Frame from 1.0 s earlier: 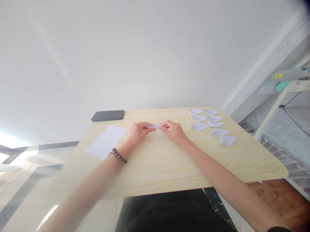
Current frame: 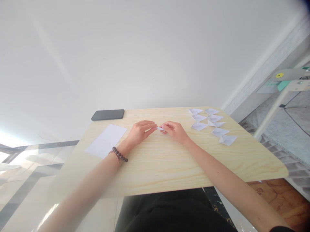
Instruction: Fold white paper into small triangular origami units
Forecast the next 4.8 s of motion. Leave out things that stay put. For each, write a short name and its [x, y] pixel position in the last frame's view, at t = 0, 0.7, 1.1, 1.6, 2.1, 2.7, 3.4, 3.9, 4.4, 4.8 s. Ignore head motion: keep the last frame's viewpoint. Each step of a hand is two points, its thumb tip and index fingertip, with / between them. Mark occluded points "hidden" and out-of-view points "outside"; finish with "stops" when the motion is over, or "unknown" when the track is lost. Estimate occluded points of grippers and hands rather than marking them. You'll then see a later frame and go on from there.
right hand: [163, 127]/[161, 129] [161, 132]/[157, 132] [161, 129]/[162, 130] [161, 132]/[160, 131] [161, 129]/[160, 133] [164, 125]/[164, 129] [160, 132]/[158, 127] [160, 131]/[159, 134] [160, 131]/[164, 136] [164, 127]/[165, 133]

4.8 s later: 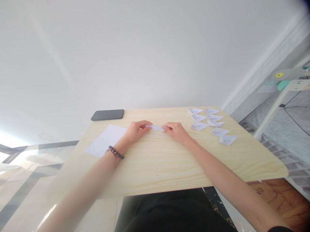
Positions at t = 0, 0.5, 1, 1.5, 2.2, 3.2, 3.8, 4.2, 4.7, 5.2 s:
left hand: [152, 127]/[153, 126] [154, 130]/[152, 132] [152, 131]/[152, 131] [154, 131]/[154, 133] [153, 132]/[154, 132] [153, 132]/[155, 130] [157, 137]/[158, 132] [153, 133]/[154, 132] [149, 128]/[154, 128] [150, 128]/[151, 128]
right hand: [164, 127]/[165, 133] [162, 132]/[162, 134] [163, 131]/[164, 134] [161, 133]/[163, 136] [163, 130]/[160, 130] [164, 130]/[162, 130] [159, 136]/[158, 133] [162, 131]/[162, 130] [166, 129]/[161, 130] [164, 129]/[161, 128]

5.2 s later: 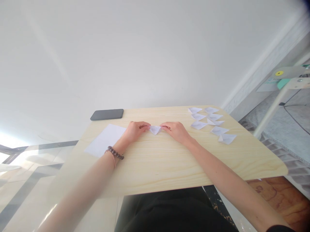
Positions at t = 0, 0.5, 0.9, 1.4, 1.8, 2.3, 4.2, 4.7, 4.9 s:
small white origami boat: [155, 130] [155, 130] [154, 132] [154, 131] [155, 133] [157, 129] hidden [203, 133] [203, 133]
left hand: [149, 127]/[150, 127] [152, 130]/[154, 126] [155, 135]/[155, 131] [155, 133]/[155, 130] [155, 137]/[154, 132] [151, 129]/[152, 128] [159, 136]/[161, 129] [145, 132]/[144, 127] [133, 134]/[125, 132]
right hand: [163, 128]/[160, 128] [162, 129]/[159, 128] [160, 132]/[158, 130] [159, 132]/[160, 131] [159, 135]/[159, 133] [161, 132]/[161, 127] unknown

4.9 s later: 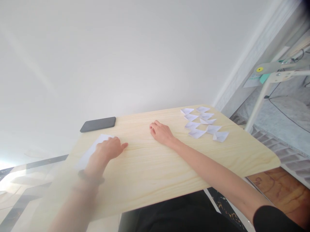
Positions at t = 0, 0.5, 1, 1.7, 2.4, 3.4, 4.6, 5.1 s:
stack of white paper sheets: [96, 150] [137, 139] [140, 144] [142, 136] [145, 133] [146, 131] [144, 131] [122, 142]
left hand: [127, 142]/[119, 141] [145, 140]/[137, 129] [142, 134]/[139, 124] [139, 127]/[139, 127] [141, 130]/[143, 128] [140, 129]/[142, 130] [139, 130]/[133, 136] [122, 138]/[115, 140]

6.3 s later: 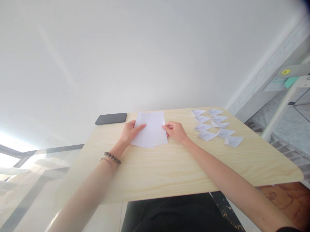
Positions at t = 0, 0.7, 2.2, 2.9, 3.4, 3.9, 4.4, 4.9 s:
stack of white paper sheets: [143, 133] [120, 140] [116, 138] stops
single white paper sheet: [155, 128] [155, 127] [156, 131] [156, 131] stops
left hand: [146, 125]/[144, 124] [135, 125]/[132, 117] [153, 130]/[153, 126] [154, 130]/[153, 126] [152, 127]/[154, 127] [145, 121]/[153, 127] [151, 128]/[152, 128] [151, 128]/[152, 127]
right hand: [163, 127]/[164, 130] [164, 126]/[164, 129] [163, 128]/[162, 130] [163, 128]/[162, 130] [165, 128]/[161, 128] [167, 126]/[161, 125] [170, 119]/[160, 122] [163, 127]/[161, 127]

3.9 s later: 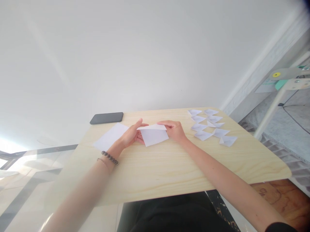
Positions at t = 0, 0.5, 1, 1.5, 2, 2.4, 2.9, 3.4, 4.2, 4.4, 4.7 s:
single white paper sheet: [154, 134] [154, 133] [153, 133] [153, 135] [153, 136] [153, 136] [154, 138] [155, 141] [152, 136] [154, 139] [155, 141]
left hand: [142, 120]/[151, 127] [148, 128]/[149, 128] [148, 128]/[149, 127] [151, 130]/[150, 129] [150, 129]/[150, 129] [150, 129]/[150, 129] [152, 130]/[150, 130] [154, 132]/[153, 133] [150, 129]/[149, 131] [152, 130]/[151, 131] [153, 131]/[153, 134]
right hand: [164, 126]/[158, 124] [167, 119]/[158, 122] [160, 127]/[158, 126] [158, 129]/[157, 128] [159, 129]/[157, 129] [159, 129]/[157, 129] [158, 131]/[157, 130] [156, 132]/[155, 134] [163, 127]/[161, 130] [158, 130]/[156, 132] [157, 132]/[155, 134]

